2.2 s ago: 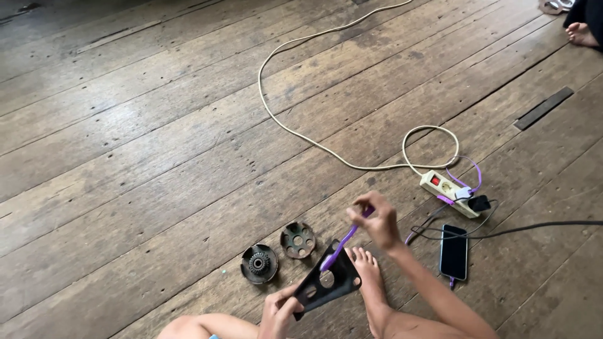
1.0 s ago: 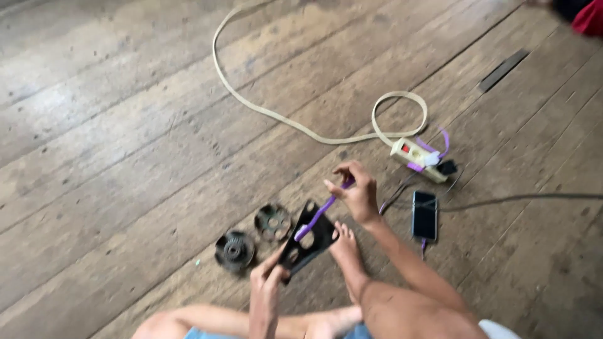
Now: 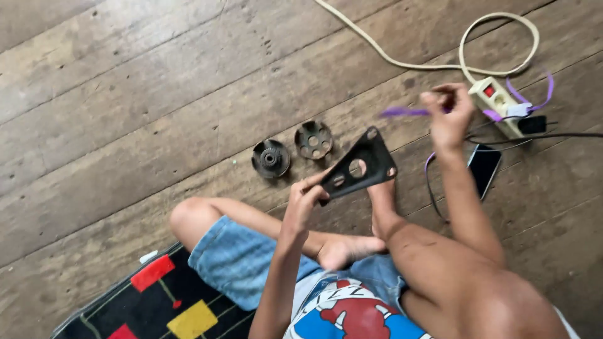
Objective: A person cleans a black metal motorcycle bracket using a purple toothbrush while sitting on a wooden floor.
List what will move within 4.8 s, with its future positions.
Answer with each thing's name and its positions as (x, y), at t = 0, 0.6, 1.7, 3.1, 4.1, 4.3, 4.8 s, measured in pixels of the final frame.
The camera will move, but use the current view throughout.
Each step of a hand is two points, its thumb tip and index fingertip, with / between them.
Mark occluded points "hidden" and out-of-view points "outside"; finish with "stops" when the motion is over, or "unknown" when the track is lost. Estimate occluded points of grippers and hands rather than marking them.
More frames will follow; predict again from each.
black triangular metal bracket: (360, 168) (337, 149) (351, 147) (317, 147) (316, 165) (307, 161) (308, 155)
purple toothbrush: (416, 112) (401, 112) (400, 84) (362, 128) (360, 139) (365, 145) (357, 148)
left hand: (326, 197)/(332, 172) (321, 193)/(316, 162) (332, 185)/(328, 161) (309, 198)/(298, 170) (307, 213)/(297, 189) (302, 209)/(294, 185) (303, 199)/(292, 175)
right hand: (423, 96)/(432, 93) (371, 145)/(364, 138) (403, 120)/(394, 102) (372, 137)/(374, 131) (375, 142)/(374, 136) (379, 149)/(378, 143) (373, 154)/(371, 148)

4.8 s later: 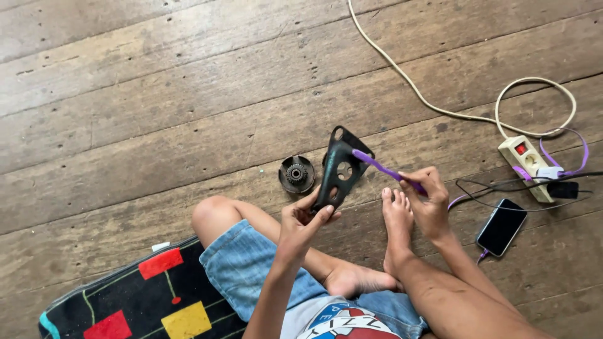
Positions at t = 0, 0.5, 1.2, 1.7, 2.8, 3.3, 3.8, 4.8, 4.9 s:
black triangular metal bracket: (343, 168) (328, 168) (334, 153) (339, 158) (326, 148) (350, 139) (357, 138) (349, 140) (349, 140)
purple toothbrush: (387, 171) (380, 164) (366, 168) (382, 148) (474, 54) (356, 176) (378, 162) (386, 146) (361, 175)
left hand: (331, 208)/(324, 184) (317, 214)/(313, 188) (321, 195)/(318, 170) (326, 197)/(324, 171) (316, 192)/(314, 167) (331, 197)/(328, 165) (341, 202)/(334, 161) (331, 196)/(328, 158) (329, 194)/(325, 155)
right hand: (402, 180)/(401, 174) (393, 178)/(394, 168) (382, 169)/(386, 163) (394, 159)/(392, 160) (484, 100)/(491, 83) (394, 166)/(396, 157) (415, 162)/(419, 147) (403, 156)/(411, 153) (382, 175)/(388, 167)

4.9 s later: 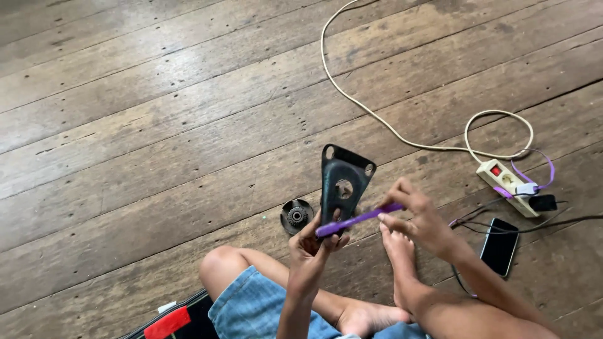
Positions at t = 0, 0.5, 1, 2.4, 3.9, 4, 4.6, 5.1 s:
black triangular metal bracket: (344, 187) (318, 180) (312, 167) (342, 171) (345, 176) (345, 172) (336, 190) (337, 202)
purple toothbrush: (360, 218) (366, 187) (360, 181) (374, 192) (391, 177) (372, 214) (385, 191) (372, 218)
left hand: (336, 238)/(326, 205) (308, 215)/(310, 196) (308, 213)/(307, 189) (341, 218)/(337, 193) (341, 225)/(330, 196) (342, 225)/(331, 194) (331, 245)/(319, 212) (322, 262)/(313, 225)
right hand: (379, 214)/(382, 208) (382, 196)/(377, 190) (374, 201)/(367, 197) (388, 188)/(382, 188) (403, 182)/(405, 187) (393, 198)/(392, 200) (402, 187)/(406, 185) (403, 205)/(401, 180)

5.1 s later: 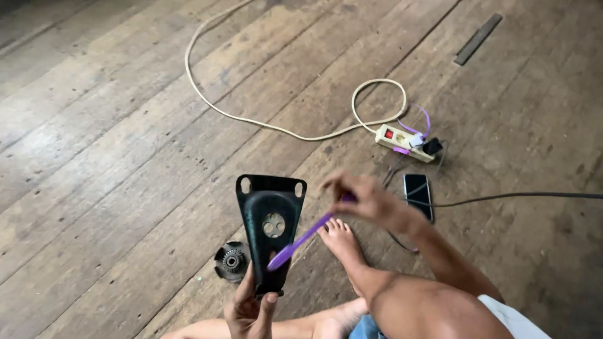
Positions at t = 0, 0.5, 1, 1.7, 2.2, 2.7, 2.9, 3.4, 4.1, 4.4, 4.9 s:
black triangular metal bracket: (272, 226) (301, 219) (302, 221) (297, 227) (286, 230) (286, 240) (288, 238) (289, 239) (285, 238) (282, 242) (278, 241)
purple toothbrush: (307, 234) (348, 194) (338, 217) (338, 194) (328, 231) (331, 207) (332, 218) (331, 210) (328, 235) (323, 207) (326, 223)
left hand: (277, 294)/(257, 259) (308, 296)/(288, 259) (310, 294)/(293, 259) (310, 300)/(290, 263) (303, 294)/(283, 264) (299, 302)/(282, 270) (302, 302)/(284, 270) (301, 305)/(283, 272) (299, 304)/(278, 270) (298, 305)/(278, 274) (295, 307)/(273, 274)
right hand: (330, 209)/(322, 184) (368, 193)/(374, 174) (353, 209)/(357, 195) (349, 193)/(357, 183) (339, 214)/(345, 203) (342, 199)/(349, 190) (344, 205)/(348, 193) (342, 203)/(349, 193) (336, 219)/(342, 207) (334, 204)/(345, 194) (337, 216)/(339, 193)

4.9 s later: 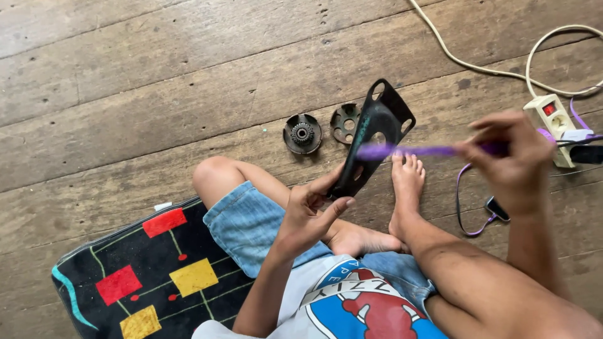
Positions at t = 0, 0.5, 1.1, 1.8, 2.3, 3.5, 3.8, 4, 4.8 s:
black triangular metal bracket: (374, 137) (372, 134) (356, 129) (346, 122) (347, 113) (368, 129) (381, 137) (381, 144) (366, 145)
purple toothbrush: (430, 151) (420, 160) (438, 132) (417, 123) (392, 143) (429, 138) (462, 128) (419, 180) (433, 168)
left hand: (351, 206)/(348, 166) (347, 208)/(340, 164) (340, 207)/(331, 165) (339, 185)/(329, 152) (347, 180)/(335, 148) (369, 216)/(357, 171) (369, 230)/(363, 183) (363, 234)/(354, 184) (350, 232)/(339, 187)
right hand: (449, 152)/(475, 129) (449, 153)/(468, 145) (456, 141)/(475, 145) (438, 131)/(440, 137) (413, 151)/(411, 151) (433, 140)/(424, 135) (473, 135)/(465, 128) (440, 167)/(436, 157) (456, 171)/(462, 161)

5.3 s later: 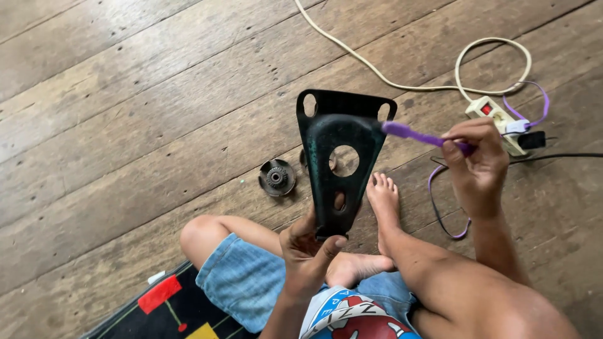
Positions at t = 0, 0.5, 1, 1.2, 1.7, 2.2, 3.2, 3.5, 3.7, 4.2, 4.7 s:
black triangular metal bracket: (343, 158) (369, 149) (406, 149) (409, 147) (396, 151) (402, 153) (391, 164) (385, 163) (389, 173) (392, 166) (395, 169)
purple toothbrush: (429, 139) (432, 190) (489, 159) (446, 208) (477, 172) (440, 199) (421, 214) (412, 215) (454, 169) (439, 192) (418, 204)
left hand: (346, 243)/(328, 200) (370, 235)/(356, 187) (391, 242)/(381, 190) (393, 240)/(381, 187) (386, 238)/(380, 188) (385, 242)/(377, 190) (381, 246)/(374, 195) (373, 245)/(366, 197) (377, 255)/(374, 208) (379, 250)/(371, 199) (378, 249)/(372, 201)
right hand: (439, 146)/(448, 141) (460, 184)/(468, 177) (503, 172)/(512, 174) (478, 196)/(484, 188) (491, 182)/(500, 180) (470, 193)/(473, 186) (442, 202)/(450, 194) (435, 203)/(440, 193) (462, 182)/(464, 177) (456, 187)/(459, 181) (437, 191)/(443, 188)

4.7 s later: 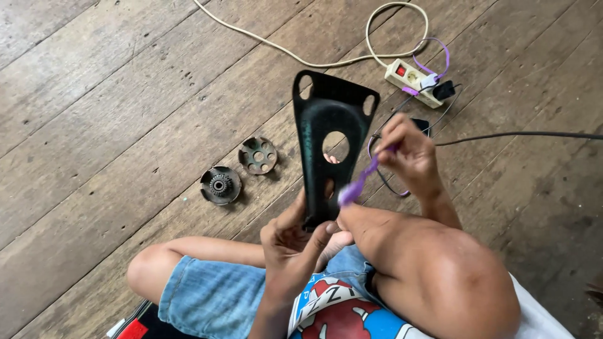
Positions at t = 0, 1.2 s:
black triangular metal bracket: (332, 145) (297, 143)
purple toothbrush: (366, 173) (348, 176)
left hand: (334, 229)/(317, 183) (312, 218)/(293, 178)
right hand: (379, 156)/(384, 151) (364, 157)/(372, 156)

